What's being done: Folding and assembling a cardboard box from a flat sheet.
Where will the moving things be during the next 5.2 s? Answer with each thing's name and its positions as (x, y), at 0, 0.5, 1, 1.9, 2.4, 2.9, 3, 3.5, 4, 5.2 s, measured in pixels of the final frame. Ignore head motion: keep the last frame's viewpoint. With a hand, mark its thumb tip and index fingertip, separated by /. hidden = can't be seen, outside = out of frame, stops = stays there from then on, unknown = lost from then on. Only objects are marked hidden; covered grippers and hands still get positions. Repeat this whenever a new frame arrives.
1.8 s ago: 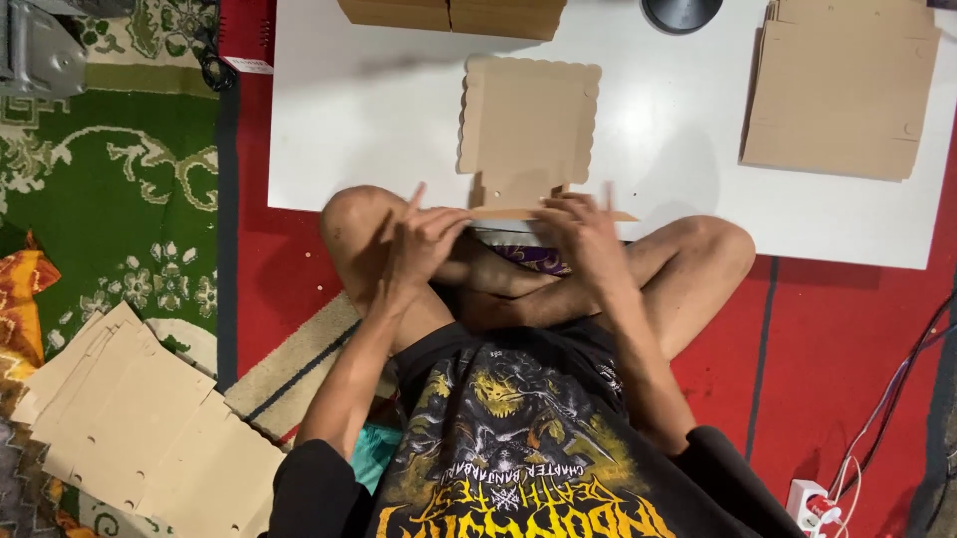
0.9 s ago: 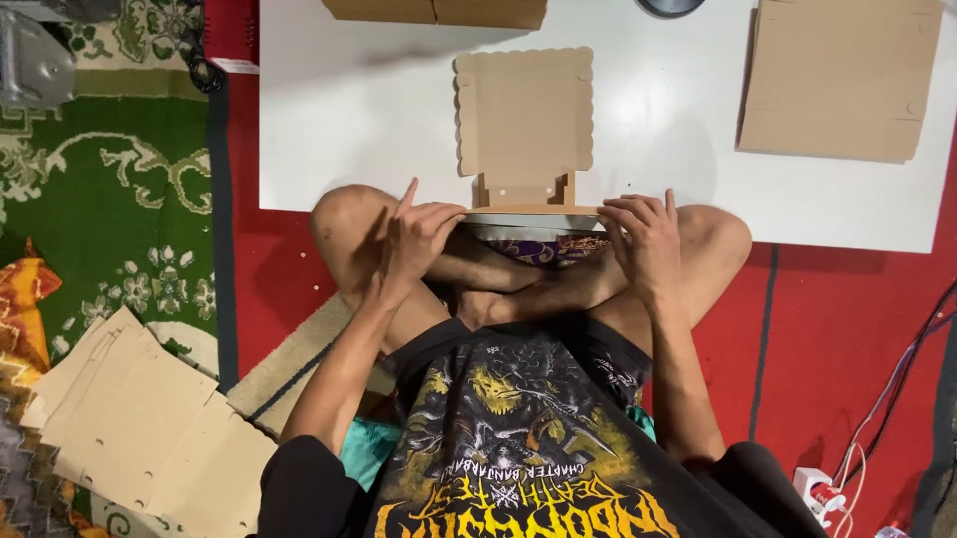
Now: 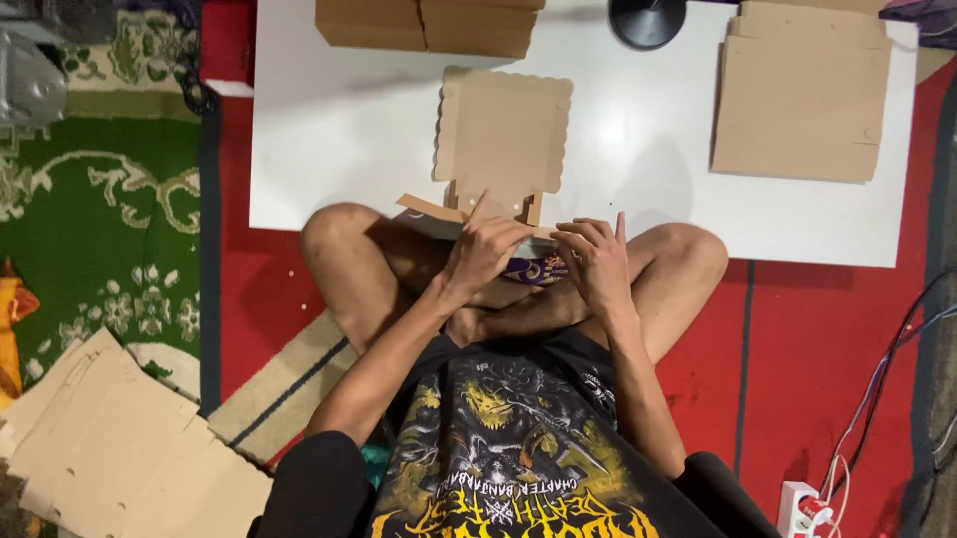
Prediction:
scalloped brown cardboard box blank: (498, 185) (516, 194) (509, 191) (512, 187) (515, 161) (514, 152) (514, 156) (512, 173) (507, 102) (510, 122)
left hand: (522, 236)/(533, 231) (470, 243)/(478, 234) (460, 238)/(471, 232) (470, 245)/(476, 235) (476, 230)/(475, 219) (476, 148)/(454, 120) (474, 143)/(449, 113) (462, 155)/(460, 148) (464, 90)/(429, 72) (510, 204)/(493, 169)
right hand: (556, 247)/(552, 238) (536, 251)/(526, 243) (576, 253)/(563, 241) (558, 249)/(552, 238) (544, 252)/(548, 233) (551, 151)/(570, 129) (556, 144)/(582, 126) (565, 145)/(567, 142) (553, 127)/(587, 81) (536, 215)/(562, 188)

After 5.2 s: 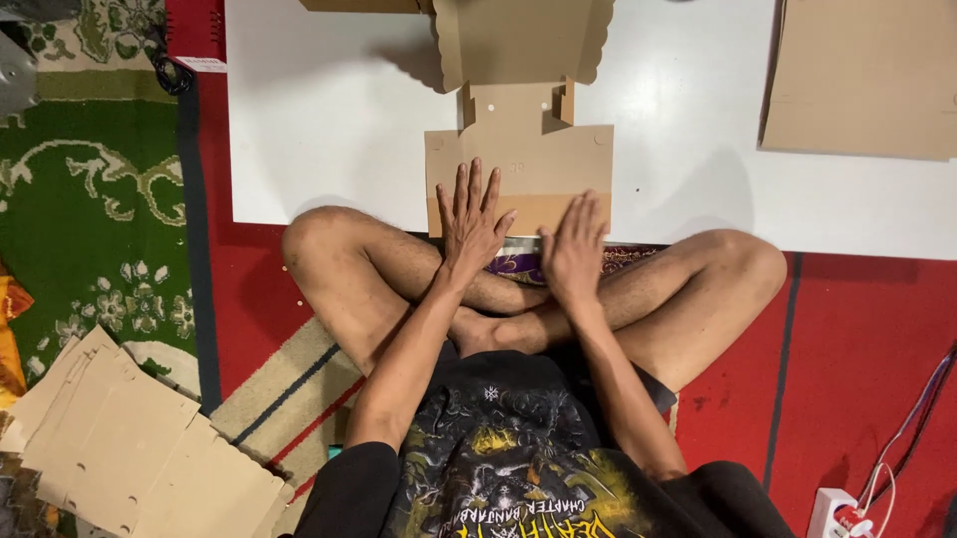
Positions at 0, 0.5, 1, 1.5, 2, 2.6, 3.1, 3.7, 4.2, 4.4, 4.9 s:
left hand: (514, 210)/(496, 169) (515, 209)/(498, 169) (507, 236)/(511, 206) (510, 255)/(503, 207) (509, 255)/(506, 201) (510, 243)/(502, 200) (514, 241)/(501, 197) (512, 239)/(507, 195) (511, 240)/(506, 194) (512, 239)/(508, 195) (552, 254)/(544, 217)
right hand: (543, 227)/(575, 194) (514, 260)/(528, 212) (522, 251)/(521, 225) (523, 259)/(514, 219) (511, 265)/(521, 222) (553, 241)/(566, 207) (543, 253)/(543, 219) (541, 257)/(573, 218) (553, 253)/(577, 221) (541, 247)/(552, 215) (559, 245)/(571, 211)

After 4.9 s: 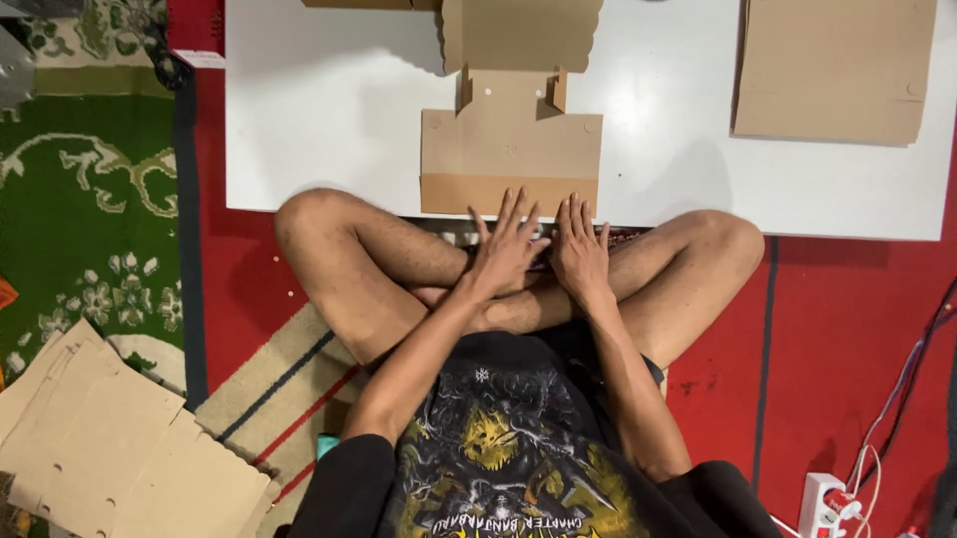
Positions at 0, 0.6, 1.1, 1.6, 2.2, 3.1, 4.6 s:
left hand: (547, 241)/(538, 206) (499, 233)/(480, 189) (509, 162)/(481, 127) (510, 166)/(479, 132) (513, 170)/(479, 137) (519, 184)/(481, 134) (495, 216)/(471, 141)
right hand: (554, 233)/(564, 199) (509, 191)/(524, 157) (520, 168)/(560, 131) (527, 142)/(564, 105) (516, 151)/(555, 111) (518, 209)/(553, 153) (551, 220)/(606, 151)

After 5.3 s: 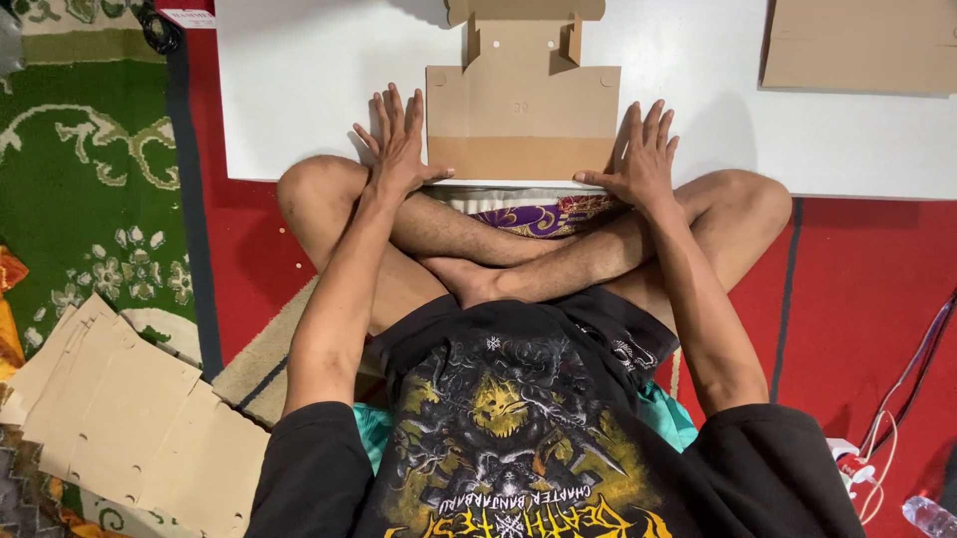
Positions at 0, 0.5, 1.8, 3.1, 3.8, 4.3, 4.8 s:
scalloped brown cardboard box blank: (523, 58) (516, 56) (507, 103) (508, 132) (497, 128) stops
left hand: (451, 176)/(415, 90) (425, 162)/(408, 90) (494, 192)/(493, 186) (430, 183)/(431, 176) (437, 189)/(437, 182) (472, 170)/(477, 169) (472, 180)/(481, 172)
right hand: (576, 182)/(638, 103) (609, 172)/(633, 109) (554, 184)/(548, 178) (609, 179)/(611, 175) (530, 185)/(524, 177) (599, 184)/(596, 179) (608, 178)/(604, 173)

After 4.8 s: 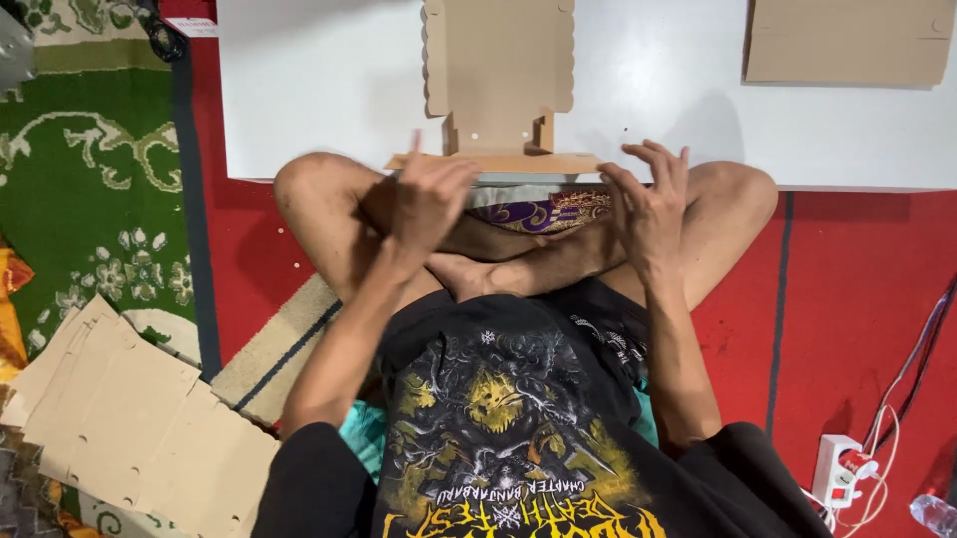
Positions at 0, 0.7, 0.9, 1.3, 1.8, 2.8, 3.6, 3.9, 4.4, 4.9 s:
scalloped brown cardboard box blank: (499, 121) (498, 114) (496, 117) (475, 118) (469, 121) (486, 119) (470, 121) (461, 122) (478, 125) (485, 121)
left hand: (473, 177)/(481, 169) (449, 187)/(451, 180) (442, 189)/(443, 184) (403, 181)/(402, 176) (540, 187)/(544, 184) (448, 187)/(445, 185) (404, 176)/(400, 174) (481, 183)/(478, 181) (475, 178)/(475, 175) (427, 185)/(429, 181)
right hand: (605, 176)/(601, 171) (477, 185)/(475, 179) (481, 188)/(479, 181) (588, 179)/(585, 174) (554, 193)/(552, 188) (552, 166)/(543, 162) (593, 175)/(588, 170) (542, 188)/(540, 182) (571, 182)/(566, 177) (577, 176)/(572, 171)

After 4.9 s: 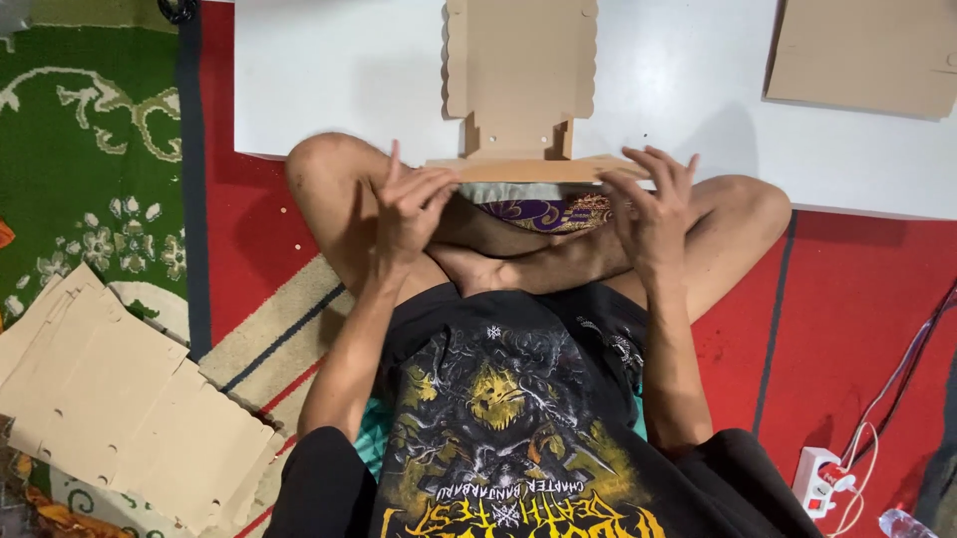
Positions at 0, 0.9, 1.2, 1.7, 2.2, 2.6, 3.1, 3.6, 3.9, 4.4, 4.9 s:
scalloped brown cardboard box blank: (519, 123) (516, 137) (503, 144) (530, 149) (541, 151) (527, 149) (517, 149) (503, 144) (522, 143) (525, 164) (487, 154)
left hand: (453, 183)/(455, 179) (464, 183)/(462, 181) (540, 205)/(543, 201) (442, 193)/(443, 188) (498, 207)/(500, 200) (453, 181)/(449, 175) (534, 190)/(537, 186) (525, 195)/(529, 191) (452, 182)/(451, 178) (491, 203)/(497, 198) (527, 198)/(536, 189)
right hand: (607, 185)/(603, 180) (596, 200)/(591, 195) (551, 211)/(549, 203) (617, 198)/(617, 191) (520, 207)/(518, 201) (598, 200)/(597, 195) (560, 201)/(563, 193) (567, 208)/(568, 202) (605, 204)/(607, 198) (551, 206)/(546, 199) (569, 206)/(571, 203)

